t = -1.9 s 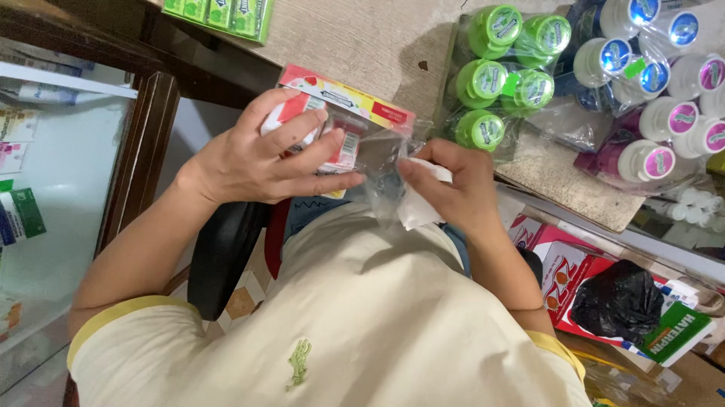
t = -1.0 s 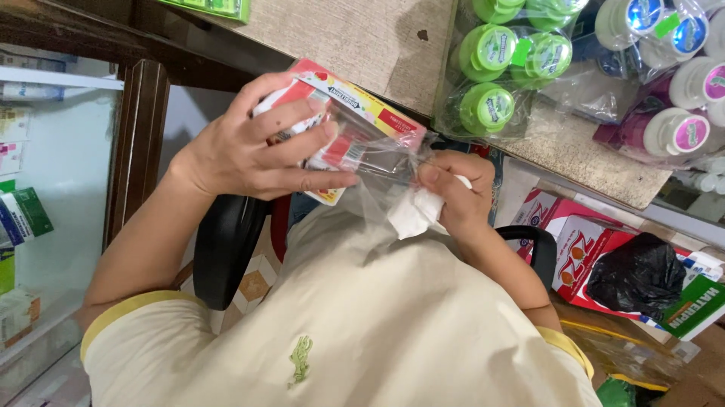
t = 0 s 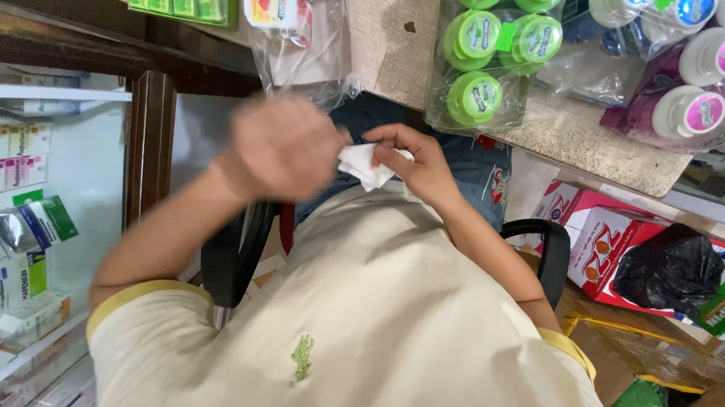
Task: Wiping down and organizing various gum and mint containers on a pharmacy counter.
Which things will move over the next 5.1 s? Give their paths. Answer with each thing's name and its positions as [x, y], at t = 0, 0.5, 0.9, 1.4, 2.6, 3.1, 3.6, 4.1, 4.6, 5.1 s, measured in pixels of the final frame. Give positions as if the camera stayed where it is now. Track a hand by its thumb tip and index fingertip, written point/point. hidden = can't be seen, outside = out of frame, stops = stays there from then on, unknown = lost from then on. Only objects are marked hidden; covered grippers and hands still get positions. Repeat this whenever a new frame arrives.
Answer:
red and yellow gum pack in clear plastic wrap: [299, 32] [298, 47] [294, 44] [298, 50] [330, 53] [371, 63] [351, 62] [340, 49] [342, 55] [316, 28]
white wiping tissue: [367, 165] [350, 126] [338, 111] [335, 120] [361, 133] [386, 161] [370, 179] [364, 170] [381, 161] [373, 96]
left hand: [326, 132]/[335, 124] [311, 64]/[316, 40] [286, 29]/[305, 20] [306, 37]/[315, 39] [310, 79]/[316, 75] [270, 83]/[272, 92] [298, 134]/[298, 117] [295, 138]/[293, 69] [325, 137]/[325, 81] [323, 108]/[306, 46]
right hand: [378, 153]/[370, 143] [356, 92]/[352, 75] [347, 68]/[334, 73] [346, 91]/[342, 99] [369, 117]/[373, 123] [405, 119]/[400, 132] [370, 158]/[358, 148] [381, 163]/[349, 113] [380, 147]/[374, 120] [368, 87]/[367, 42]

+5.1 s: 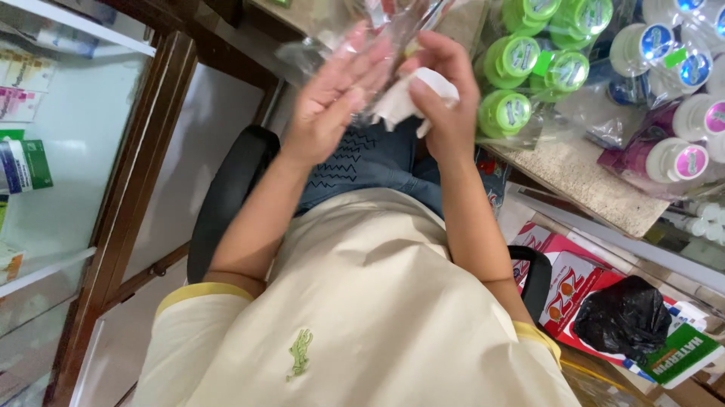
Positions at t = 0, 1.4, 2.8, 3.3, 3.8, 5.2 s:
red and yellow gum pack in clear plastic wrap: [391, 20] outside outside [389, 4] outside [396, 18]
white wiping tissue: [410, 98] [331, 37] [343, 81] [566, 18] [541, 32] [400, 117]
left hand: [364, 99]/[362, 39] [293, 50]/[334, 49] [255, 12]/outside [382, 122]/[357, 54] [368, 67]/[372, 61] [337, 29]/[331, 29]
right hand: [408, 88]/[416, 48] [325, 104]/[306, 58] [346, 126]/[330, 109] [636, 59]/outside [612, 65]/[594, 7] [420, 165]/[411, 120]

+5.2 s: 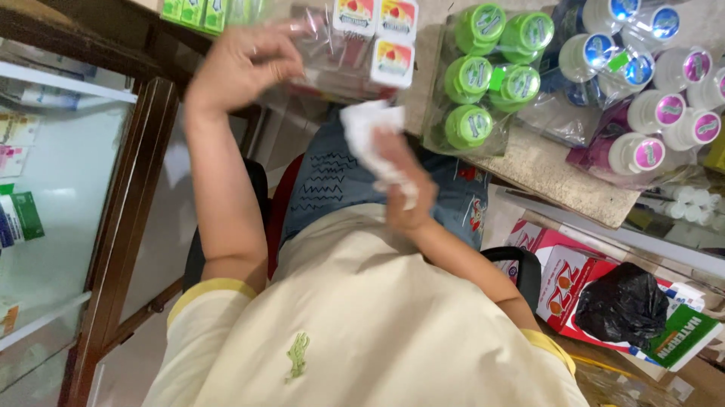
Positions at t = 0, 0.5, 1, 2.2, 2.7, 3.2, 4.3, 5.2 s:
red and yellow gum pack in clear plastic wrap: [360, 45] [349, 35] [342, 48] [338, 63] [305, 49] [315, 108] [346, 151] hidden
white wiping tissue: [374, 138] [441, 106] [400, 67] [403, 71] [325, 152] [355, 78] [408, 89] [362, 119]
left hand: [304, 62]/[299, 63] [298, 74]/[266, 59] [306, 61]/[282, 37] [283, 33]/[335, 16] [235, 29]/[279, 12] [282, 104]/[311, 36] [317, 168]/[360, 110] outside
right hand: [397, 183]/[385, 139] [464, 137]/[459, 84] [422, 71]/[404, 40] [414, 125]/[441, 43] [342, 199]/[325, 158] [338, 141]/[326, 79] [437, 117]/[400, 84] [414, 112]/[374, 91]

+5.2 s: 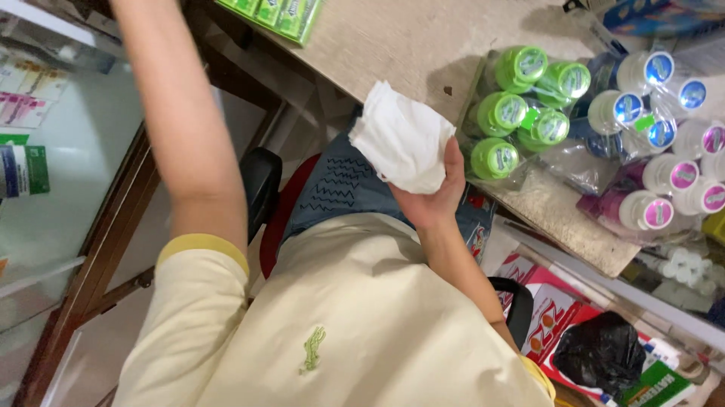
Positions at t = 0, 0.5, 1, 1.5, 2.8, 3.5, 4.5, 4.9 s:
white wiping tissue: [402, 138] [406, 130] [388, 130] [583, 207] [531, 115] [635, 186] [539, 140] [564, 189]
wrapped tray of green Doublemint gum bottles: [521, 113] [521, 113] [521, 113] [521, 113] [500, 144] [514, 135] stops
left hand: outside outside [378, 141]/[383, 118] [529, 263]/[605, 235] [476, 176]/[465, 125] [479, 179]/[456, 105] [475, 179]/[468, 112] [472, 177]/[472, 113]
right hand: [454, 140]/[417, 113] [425, 157]/[417, 113] [412, 185]/[435, 146] [556, 244]/[545, 221] [489, 151]/[499, 109] [635, 224]/[630, 189] [491, 173]/[502, 146] [580, 210]/[572, 191]

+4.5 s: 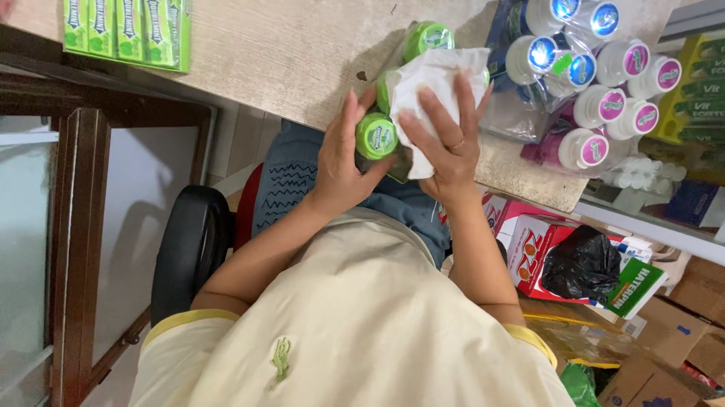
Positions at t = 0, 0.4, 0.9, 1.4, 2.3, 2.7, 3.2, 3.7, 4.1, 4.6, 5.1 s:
white wiping tissue: [436, 99] [485, 139] [494, 140] [498, 148] [462, 118] [455, 119] [367, 171] [467, 168] [485, 163] [398, 43] [414, 106]
wrapped tray of green Doublemint gum bottles: [417, 99] [416, 99] [392, 104] [402, 101] [404, 99] [395, 98] [391, 81] [388, 79] [363, 71] [346, 51] [350, 57]
left hand: [395, 154]/[350, 95] [391, 154]/[356, 93] [367, 131]/[369, 98] [408, 110]/[399, 105] [416, 155]/[421, 61] [387, 160]/[421, 72] [391, 141]/[408, 50] [424, 131]/[426, 46] [328, 91]/[397, 71] [391, 117]/[378, 36] [362, 135]/[376, 60]
right hand: [401, 149]/[401, 118] [504, 157]/[494, 138] [515, 149]/[514, 132] [523, 158]/[519, 142] [465, 125]/[454, 113] [423, 155]/[438, 122] [357, 195]/[371, 159] [504, 178]/[473, 146] [523, 175]/[493, 135] [389, 76]/[393, 25] [406, 118]/[390, 115]

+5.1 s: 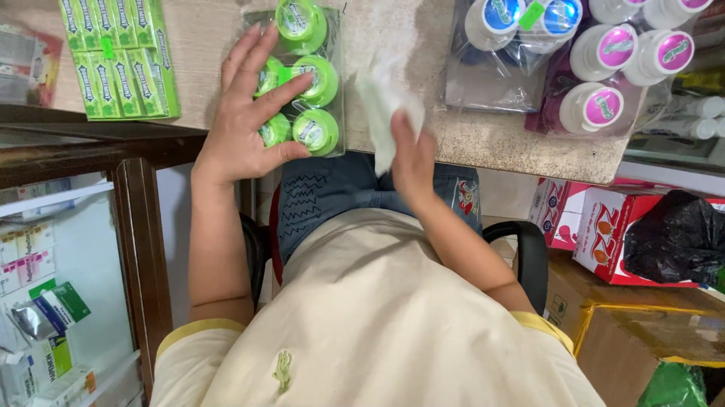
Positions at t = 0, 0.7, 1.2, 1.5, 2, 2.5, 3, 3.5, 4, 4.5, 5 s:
white wiping tissue: [387, 111] [376, 157] [293, 52] [387, 97] [405, 89] [399, 89] [306, 131] [324, 70] [278, 77] [306, 188] [439, 103]
wrapped tray of green Doublemint gum bottles: [292, 85] [287, 82] [282, 88] [289, 88] [304, 82] [289, 82] [250, 98] [275, 126] [275, 126] [244, 99] [286, 67]
left hand: [314, 156]/[314, 82] [312, 145]/[290, 63] [320, 152]/[218, 53] [327, 149]/[232, 49] [355, 86]/[320, 6] [323, 70]/[286, 22] [196, 82]/[218, 31] [226, 109]/[250, 41] [200, 98]/[237, 42] [180, 100]/[199, 42] [328, 63]/outside
right hand: [380, 125]/[368, 124] [386, 156]/[376, 158] [303, 91]/[275, 49] [400, 103]/[391, 81] [427, 95]/[419, 70] [431, 93]/[409, 71] [324, 163]/[318, 114] [309, 108]/[307, 49] [279, 137]/[263, 83] [331, 212]/[309, 192] [455, 111]/[449, 88]

